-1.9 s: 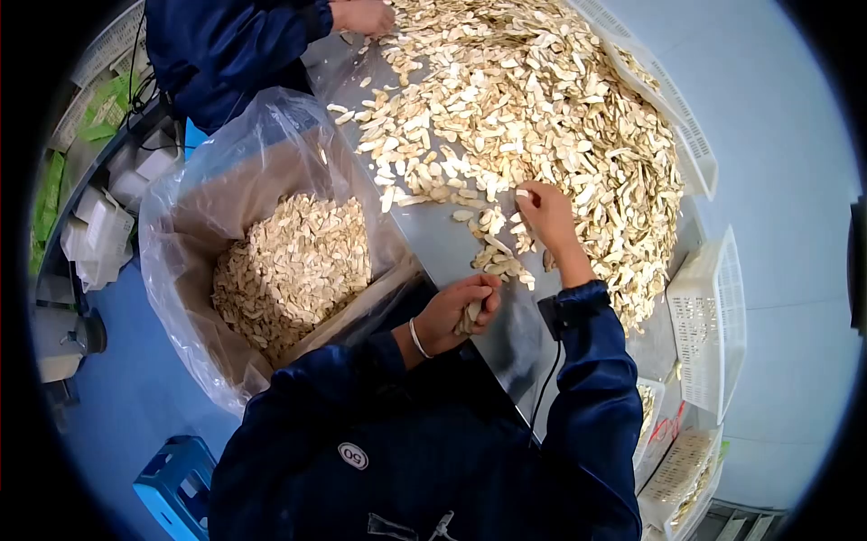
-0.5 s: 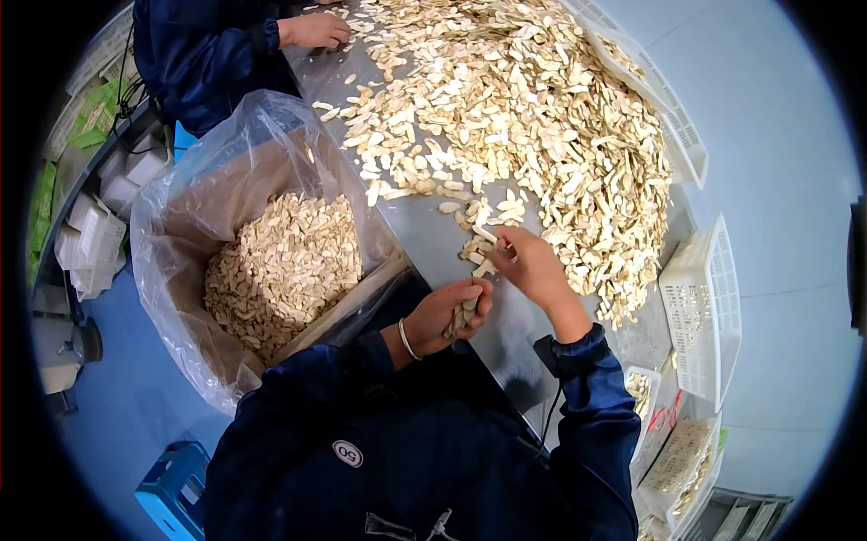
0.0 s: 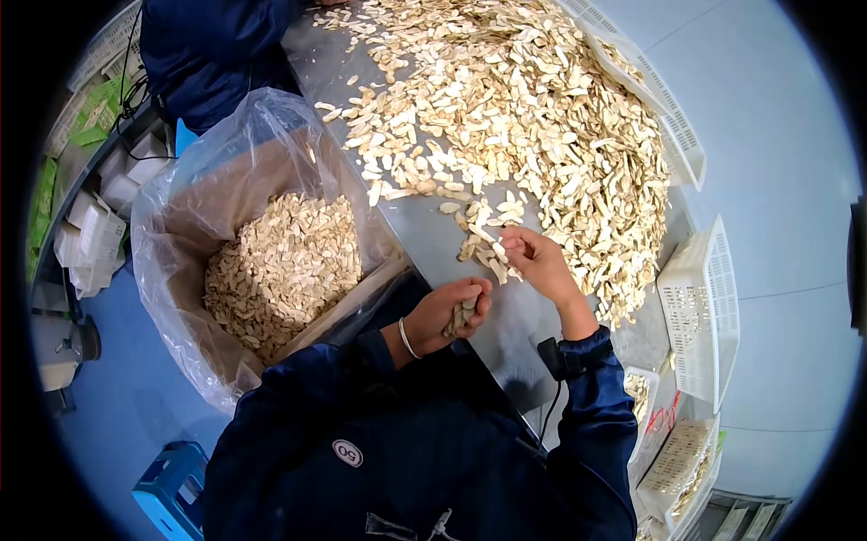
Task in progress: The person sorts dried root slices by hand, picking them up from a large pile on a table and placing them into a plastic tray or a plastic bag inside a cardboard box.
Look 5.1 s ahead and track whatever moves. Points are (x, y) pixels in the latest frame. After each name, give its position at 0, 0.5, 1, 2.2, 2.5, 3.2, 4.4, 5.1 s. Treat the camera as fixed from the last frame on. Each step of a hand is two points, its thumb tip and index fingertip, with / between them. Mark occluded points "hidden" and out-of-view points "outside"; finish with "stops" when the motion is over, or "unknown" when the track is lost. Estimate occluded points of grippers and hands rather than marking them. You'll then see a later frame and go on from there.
handful of dried root slices: (461, 315) (464, 314) (494, 329) (640, 430) (636, 468) hidden hidden hidden
left hand: (475, 287)/(487, 290) (481, 283)/(493, 290) (501, 296)/(515, 308) (564, 380)/(582, 371) (562, 376)/(578, 367) (572, 390)/(582, 383) (379, 178)/(380, 162) (581, 244)/(600, 221)
right hand: (508, 254)/(503, 235) (506, 279)/(506, 258) (530, 328)/(536, 304) (649, 433)/(657, 423) (647, 482)/(652, 467) (673, 403)/(677, 393) (574, 287)/(569, 281) (600, 293)/(623, 286)

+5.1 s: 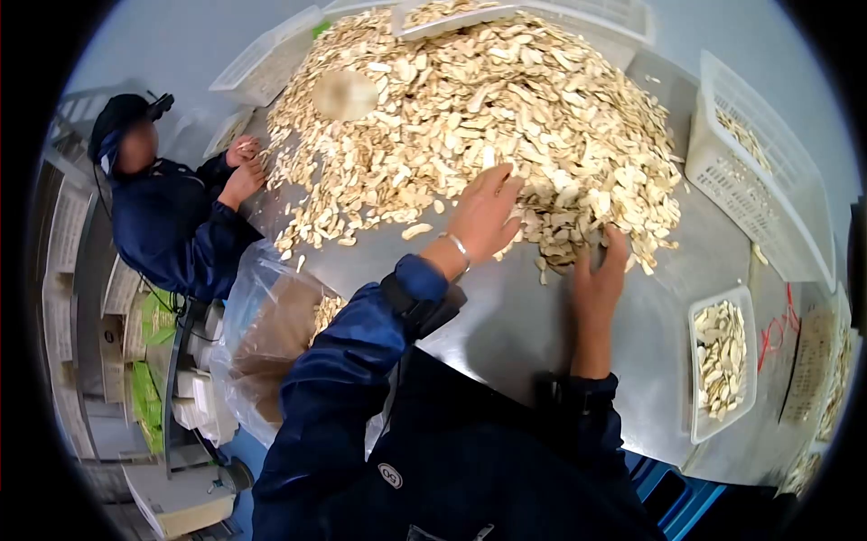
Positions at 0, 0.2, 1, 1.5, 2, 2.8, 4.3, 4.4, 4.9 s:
left hand: (517, 218)/(520, 180) (541, 219)/(552, 196) (481, 264)/(484, 257) (465, 221)/(464, 219) (470, 227)/(471, 223) (519, 251)/(522, 232) (433, 24)/(448, 35) (470, 97)/(471, 109) (494, 177)/(484, 160)
right hand: (584, 252)/(608, 227) (569, 244)/(591, 215) (515, 270)/(516, 251) (542, 250)/(542, 242) (538, 251)/(537, 245) (536, 251)/(528, 248) (545, 246)/(537, 240) stops

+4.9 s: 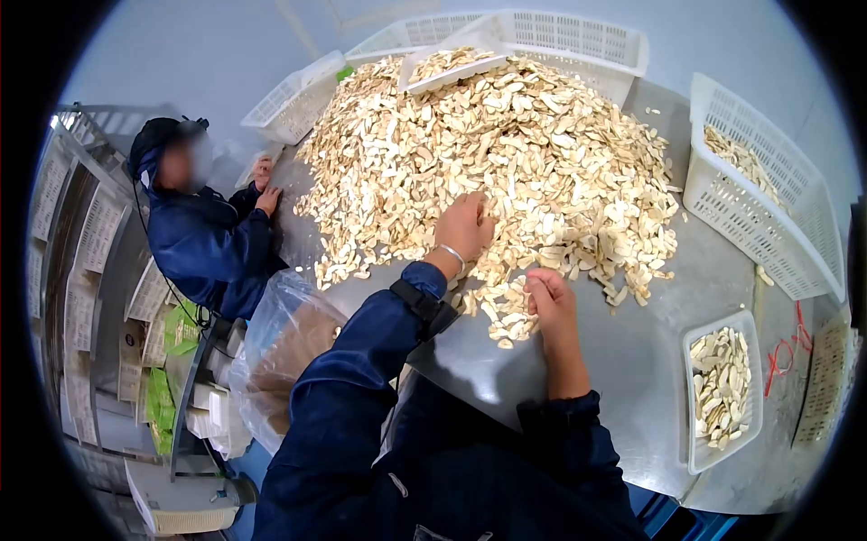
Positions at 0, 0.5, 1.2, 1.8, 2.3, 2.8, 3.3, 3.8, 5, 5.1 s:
curved pale root slice: hidden hidden hidden (494, 272) (504, 278) (500, 280) (424, 299) (413, 298) stops
left hand: (491, 218)/(482, 202) (496, 260)/(497, 247) (510, 298)/(519, 280) (499, 282)/(502, 271) (482, 268)/(492, 278) (487, 282)/(488, 293) (414, 307)/(415, 299) (513, 311)/(491, 310) (474, 167)/(493, 178) (505, 224)/(526, 233)
right hand: (532, 281)/(526, 274) (522, 284)/(525, 270) (517, 288)/(519, 276) (515, 291)/(511, 288) (522, 285)/(524, 284) (518, 288)/(520, 282) (539, 291)/(542, 287) (526, 292)/(526, 287) (533, 280)/(521, 278) (543, 274)/(520, 274)

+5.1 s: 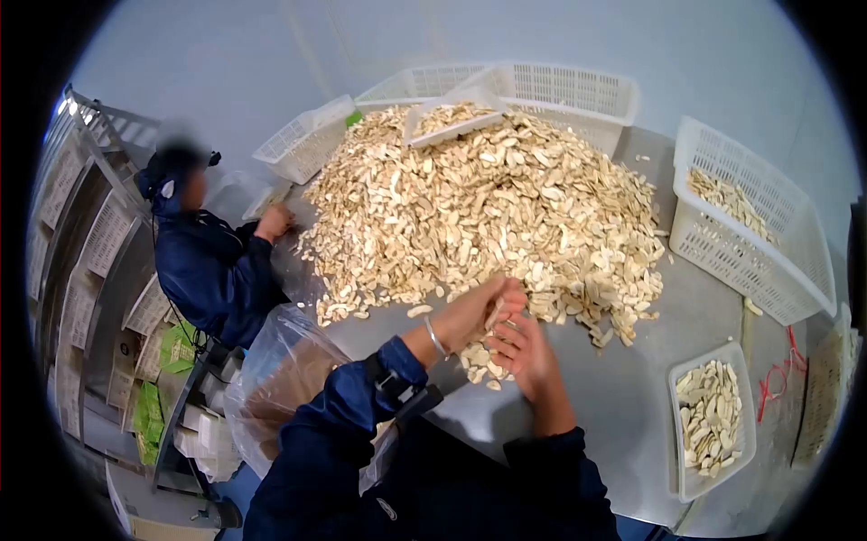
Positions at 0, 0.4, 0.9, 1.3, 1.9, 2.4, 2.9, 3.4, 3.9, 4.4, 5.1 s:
small bunch of long root slices: hidden (539, 344) (526, 363) (530, 359) (528, 359) (523, 361) (510, 348) (514, 353) (517, 353) (506, 359) (491, 366)
left hand: (495, 271)/(514, 280) (466, 305)/(465, 296) (477, 314)/(464, 308) (466, 301)/(468, 301) (423, 267)/(415, 273) (435, 317)/(434, 311) (472, 321)/(467, 319) (468, 336)/(462, 332) (443, 344)/(445, 330) (454, 364)/(460, 350) (445, 363)/(443, 354)
right hand: (530, 318)/(509, 317) (561, 312)/(527, 317) (542, 316)/(535, 316) (540, 317)/(532, 316) (542, 315)/(534, 318) (538, 317)/(532, 316) (512, 319)/(501, 319) (510, 325)/(500, 324) (514, 330)/(506, 329) (517, 329)/(511, 325) (483, 345)/(475, 343)

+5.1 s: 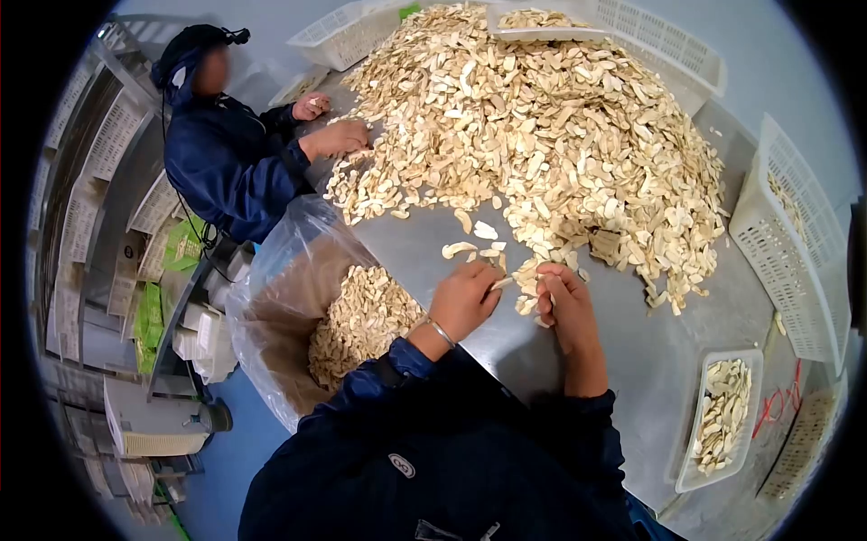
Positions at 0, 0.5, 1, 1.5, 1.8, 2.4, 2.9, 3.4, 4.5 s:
small bunch of long root slices: (551, 303) (539, 304) (551, 303) (553, 301) (552, 302) (556, 296) (561, 296) hidden (574, 298)
left hand: (499, 288)/(498, 278) (512, 291)/(511, 286) (490, 252)/(491, 234) (463, 245)/(469, 236) (460, 247)/(463, 236) (510, 256)/(508, 230) (441, 239)/(438, 231) (500, 263)/(501, 239) (508, 232)/(509, 225)
right hand: (548, 276)/(538, 272) (537, 274)/(523, 273) (552, 271)/(541, 264) (553, 271)/(544, 264) (552, 271)/(543, 265) (557, 269)/(544, 265) (562, 267)/(554, 263) (572, 267)/(567, 260) (576, 266)/(569, 261)

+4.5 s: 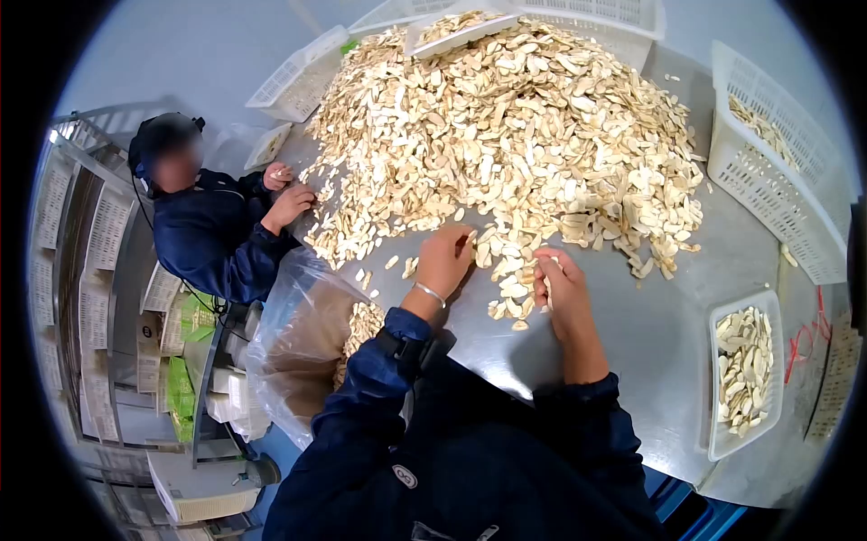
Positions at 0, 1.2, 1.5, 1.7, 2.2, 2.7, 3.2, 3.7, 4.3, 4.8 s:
small bunch of long root slices: (547, 291) (531, 302) hidden hidden hidden hidden hidden hidden hidden hidden
flat pale root slice: hidden (506, 273) (512, 273) (517, 271) (519, 272) (520, 272) (530, 283) hidden hidden hidden
left hand: (471, 241)/(471, 235) (502, 282)/(503, 268) (504, 285)/(503, 271) (502, 284)/(503, 273) (503, 285)/(503, 280) (496, 279)/(495, 276) (430, 274)/(429, 263) (477, 259)/(482, 253) (491, 268)/(492, 250) (486, 277)/(489, 262)
right hand: (541, 259)/(534, 255) (517, 269)/(512, 264) (515, 272)/(510, 265) (515, 274)/(511, 265) (511, 278)/(509, 267) (510, 279)/(508, 267) (511, 277)/(512, 267) (530, 266)/(527, 261) (509, 284)/(509, 280) (497, 290)/(496, 288)

